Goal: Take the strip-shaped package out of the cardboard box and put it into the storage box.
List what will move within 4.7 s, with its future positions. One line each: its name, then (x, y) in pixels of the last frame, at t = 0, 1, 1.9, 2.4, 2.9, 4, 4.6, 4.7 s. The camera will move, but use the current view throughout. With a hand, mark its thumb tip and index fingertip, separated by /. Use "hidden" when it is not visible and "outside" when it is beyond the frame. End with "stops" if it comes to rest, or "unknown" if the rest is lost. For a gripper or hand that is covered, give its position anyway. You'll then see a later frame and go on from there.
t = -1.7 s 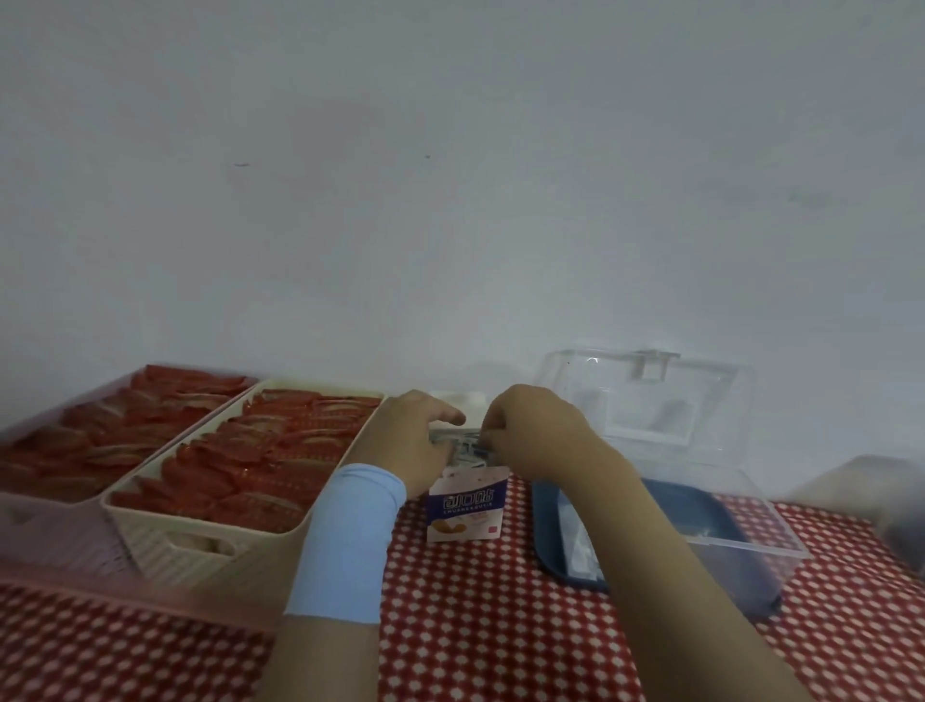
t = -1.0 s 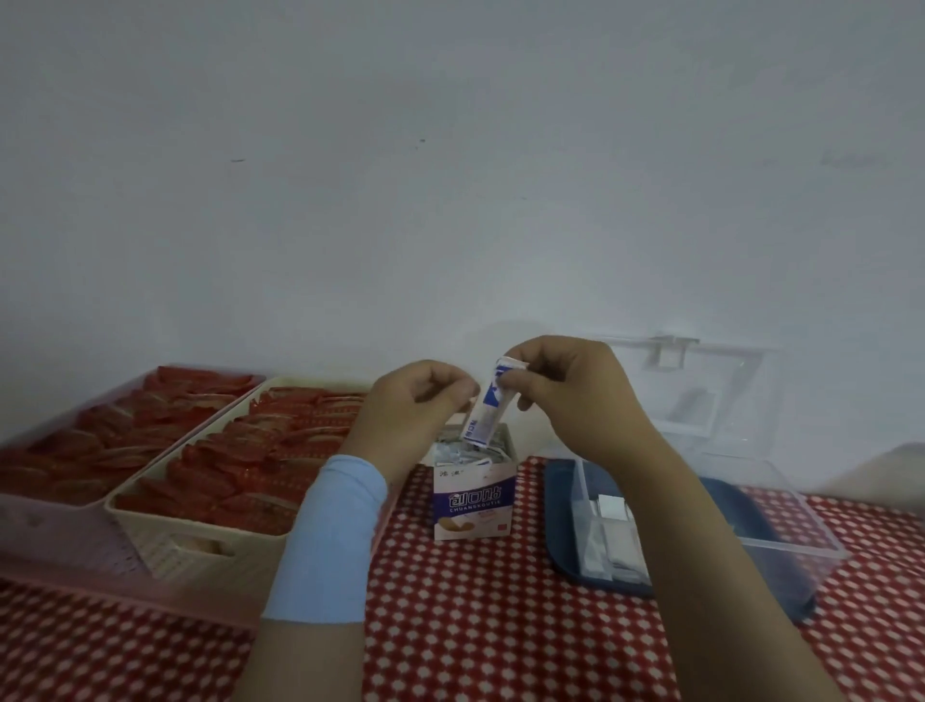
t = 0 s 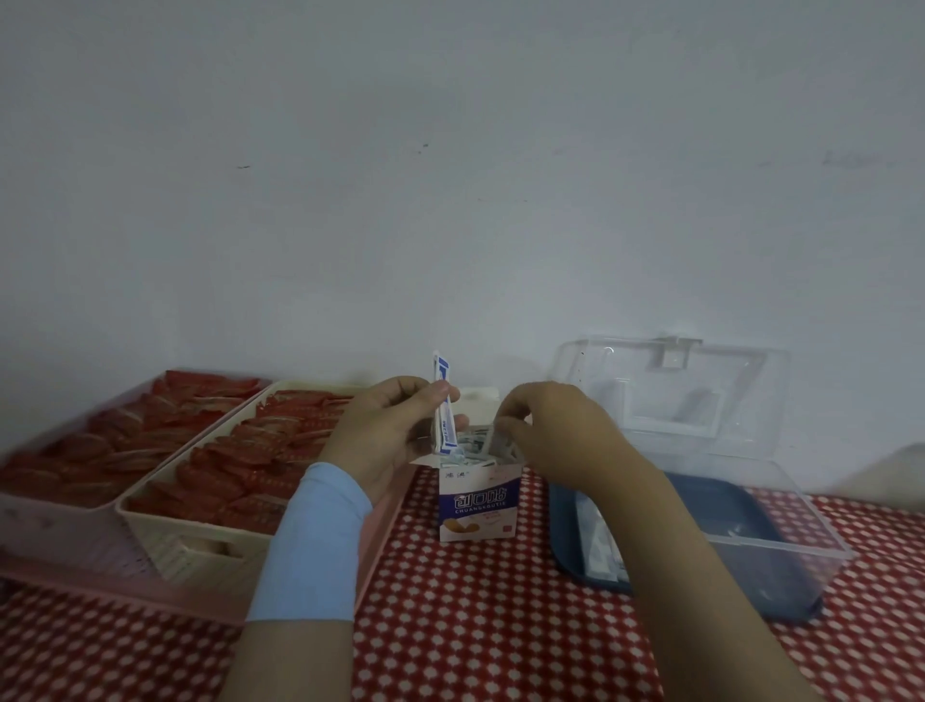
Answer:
blue-and-white bandage strip bunch: (444, 404) (486, 416) (483, 417) (575, 429) (671, 441) (699, 560) (689, 547) (689, 547)
left hand: (446, 387)/(451, 399) (478, 389)/(502, 395) (474, 396)/(503, 396) (567, 431)/(558, 425) (658, 451)/(658, 440) (686, 570)/(645, 563) (576, 418)/(604, 418) (507, 398)/(533, 402)
right hand: (502, 416)/(497, 428) (482, 388)/(499, 363) (499, 376)/(495, 337) (583, 400)/(574, 403) (668, 436)/(655, 441) (696, 533)/(707, 535) (661, 395)/(652, 413) (599, 387)/(587, 399)

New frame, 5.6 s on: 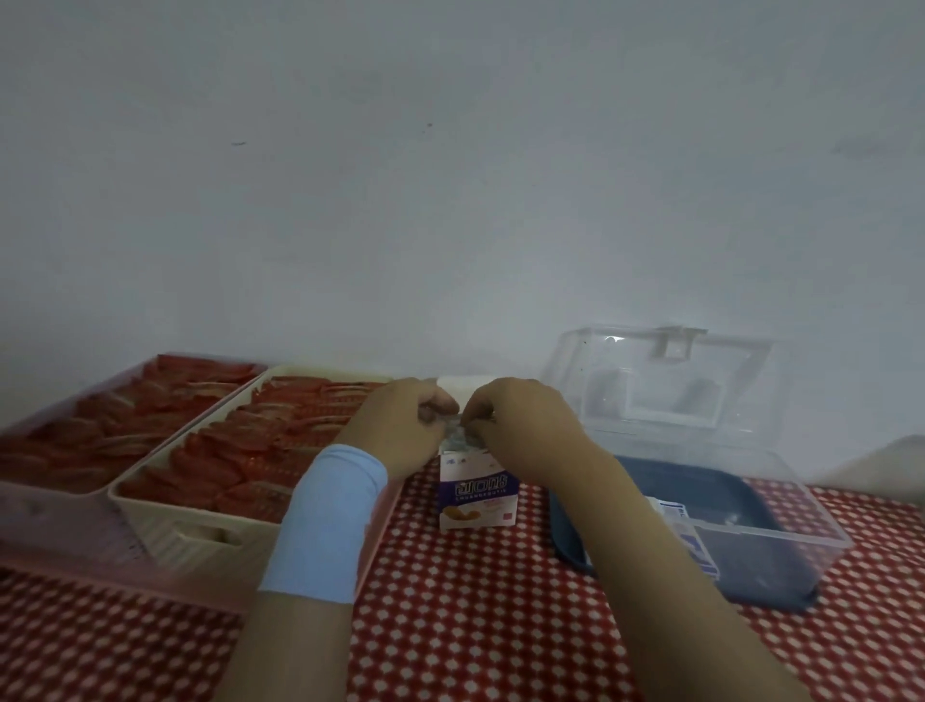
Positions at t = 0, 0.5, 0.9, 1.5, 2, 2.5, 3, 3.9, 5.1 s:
white bandage strip bunch: hidden (474, 421) (481, 419) (469, 406) (479, 402) (490, 367) (474, 377) (477, 394) (683, 412)
left hand: (437, 413)/(457, 406) (460, 410)/(461, 409) (465, 404)/(465, 405) (450, 393)/(444, 395) (459, 383)/(459, 383) (475, 367)/(499, 371) (470, 358)/(502, 368) (484, 376)/(491, 384) (656, 414)/(652, 401)
right hand: (470, 418)/(460, 426) (479, 413)/(484, 398) (482, 392)/(482, 407) (492, 399)/(484, 397) (468, 393)/(482, 407) (495, 363)/(480, 359) (477, 369)/(495, 315) (468, 393)/(479, 383) (680, 411)/(682, 417)

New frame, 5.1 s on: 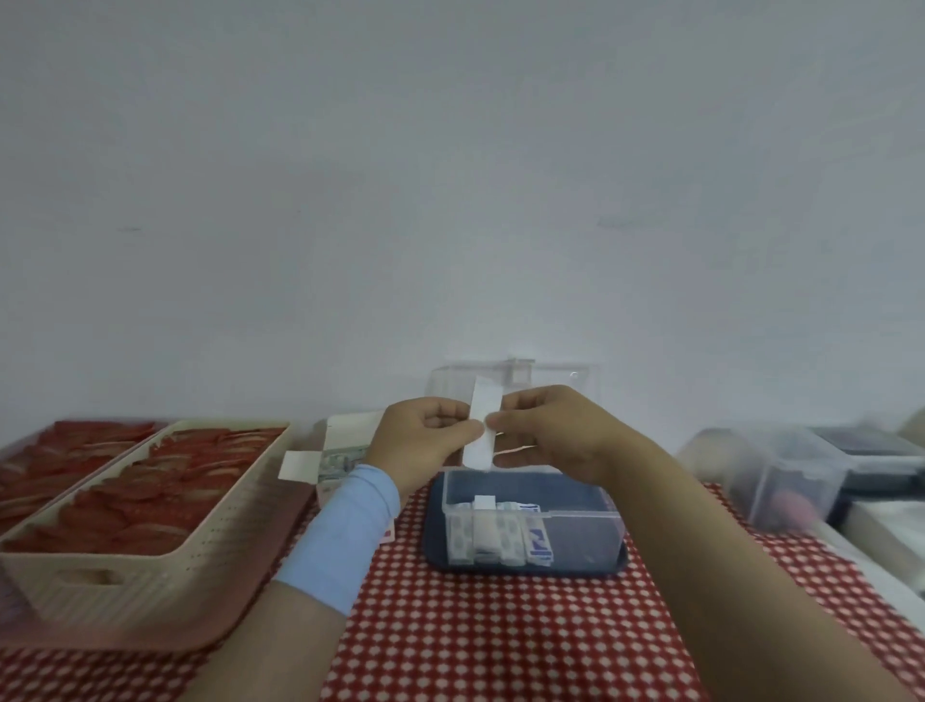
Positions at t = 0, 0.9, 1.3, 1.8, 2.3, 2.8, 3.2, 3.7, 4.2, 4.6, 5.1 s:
white bandage strip bunch: (483, 424) (556, 529) stops
white bandage strip bunch: hidden hidden hidden hidden hidden (355, 454) (362, 444) (356, 438) (347, 441) (341, 429) (350, 445)
left hand: (476, 428)/(475, 419) (529, 551)/(513, 550) (524, 550)/(513, 550) (450, 433)/(468, 433) (328, 447)/(350, 440) (342, 439)/(345, 450) (341, 435)/(339, 437) (318, 396)/(314, 401) (335, 391)/(342, 401) (337, 405)/(359, 403) (347, 409)/(370, 410)
right hand: (486, 424)/(489, 429) (562, 511)/(567, 516) (566, 500)/(564, 504) (499, 419)/(489, 427) (348, 450)/(348, 443) (353, 428)/(354, 429) (369, 416)/(359, 411) (372, 395)/(355, 397) (358, 396)/(339, 396) (347, 388)/(338, 360) (347, 389)/(343, 365)

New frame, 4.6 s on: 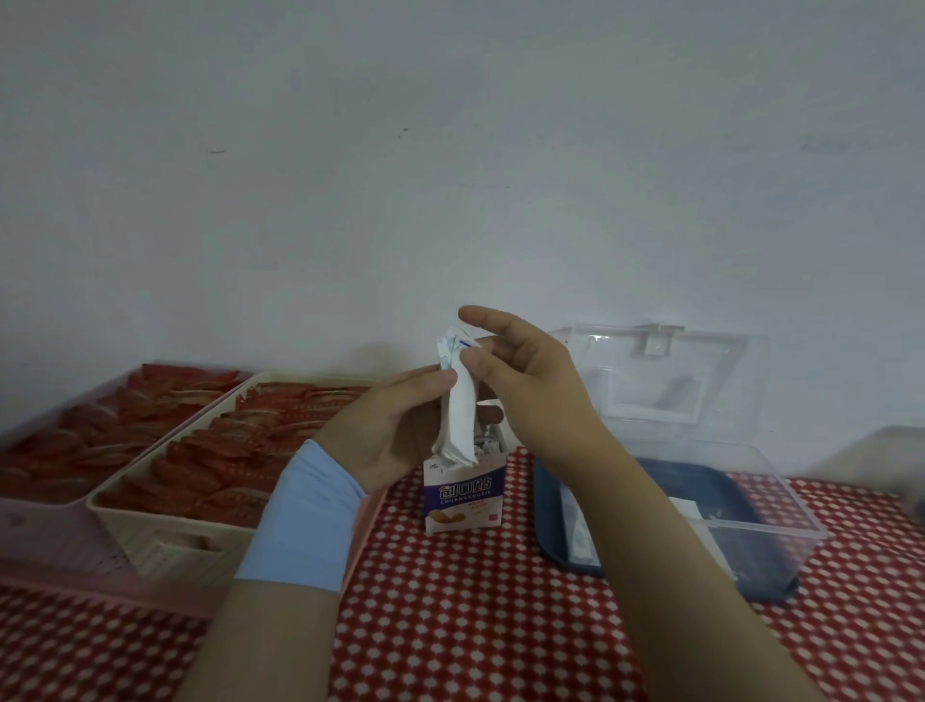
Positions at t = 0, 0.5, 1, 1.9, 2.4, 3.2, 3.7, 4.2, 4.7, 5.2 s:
white bandage strip bunch: (458, 398) (471, 418) (459, 388) (463, 410) (476, 409) (474, 389) (578, 444) (710, 436) (750, 468) (746, 541)
left hand: (458, 370)/(473, 367) (469, 375)/(494, 378) (458, 371)/(481, 374) (481, 400)/(496, 396) (490, 389)/(506, 395) (483, 377)/(503, 391) (622, 439)/(615, 434) (716, 460)/(707, 449) (770, 509)/(723, 485) (774, 557)/(701, 560)
right hand: (469, 350)/(458, 315) (469, 351)/(462, 321) (432, 442)/(472, 402) (486, 363)/(477, 334) (486, 367)/(479, 347) (438, 452)/(496, 410) (601, 407)/(586, 407) (731, 403)/(731, 409) (754, 436)/(749, 436) (715, 499)/(717, 485)

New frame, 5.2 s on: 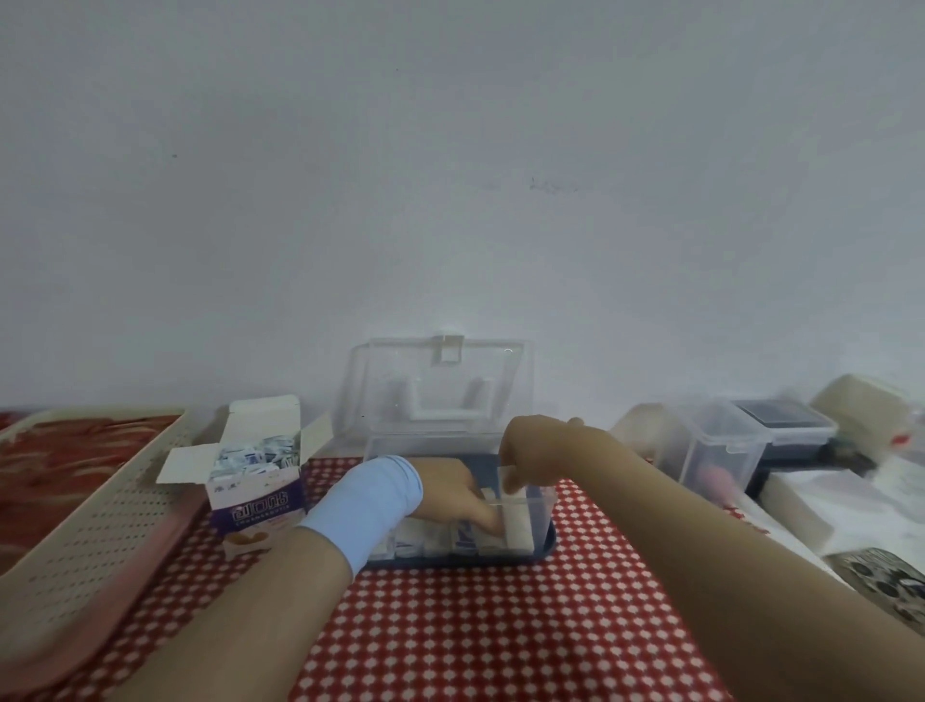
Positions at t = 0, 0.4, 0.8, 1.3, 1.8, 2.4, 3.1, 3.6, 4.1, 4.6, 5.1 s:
blue-and-white bandage strip bunch: hidden hidden hidden hidden hidden hidden hidden (236, 435) (221, 415) (199, 403) (210, 408)
left hand: (513, 524)/(477, 537) (505, 534)/(490, 517) (527, 542)/(513, 521) (501, 513)/(500, 486) (477, 533)/(479, 490) (270, 426)/(277, 416) (213, 438)/(244, 407) (238, 429)/(230, 445) (210, 396)/(213, 406) (184, 386)/(181, 400) (199, 391)/(196, 406)
right hand: (499, 482)/(506, 469) (505, 478)/(514, 469) (522, 474)/(506, 463) (513, 426)/(511, 428) (483, 451)/(490, 456) (309, 396)/(294, 400) (245, 441)/(243, 444) (246, 416)/(247, 411) (250, 437)/(264, 439) (267, 427)/(257, 419) (269, 444)/(276, 445)

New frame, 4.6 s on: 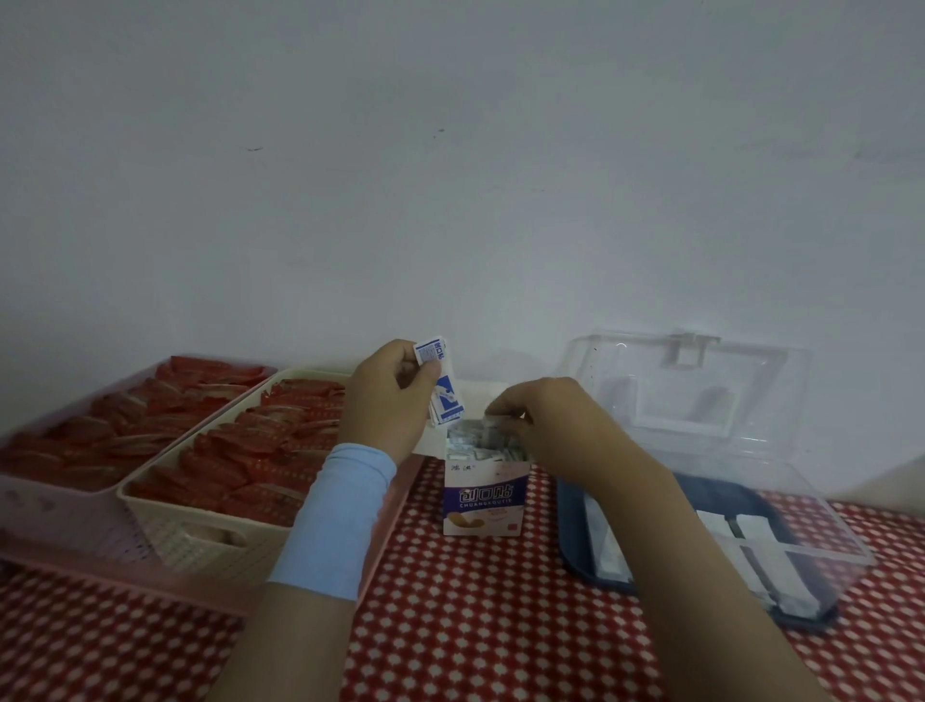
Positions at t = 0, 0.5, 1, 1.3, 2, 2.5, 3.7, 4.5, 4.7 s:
blue-and-white bandage strip bunch: (439, 381) (450, 387) (446, 385) (445, 383) (456, 379) (505, 410) (485, 396) (487, 404) (493, 400)
left hand: (429, 362)/(423, 376) (441, 369)/(437, 383) (437, 363)/(431, 379) (434, 361)/(426, 379) (448, 356)/(450, 360) (508, 364)/(517, 386) (483, 377)/(508, 385) (488, 369)/(516, 376) (494, 362)/(522, 375)
right hand: (499, 414)/(485, 404) (498, 432)/(500, 433) (491, 416)/(493, 414) (514, 379)/(499, 358) (519, 348)/(501, 317) (502, 357)/(489, 315) (461, 469)/(486, 383) (462, 476)/(493, 396) (461, 472)/(500, 404)

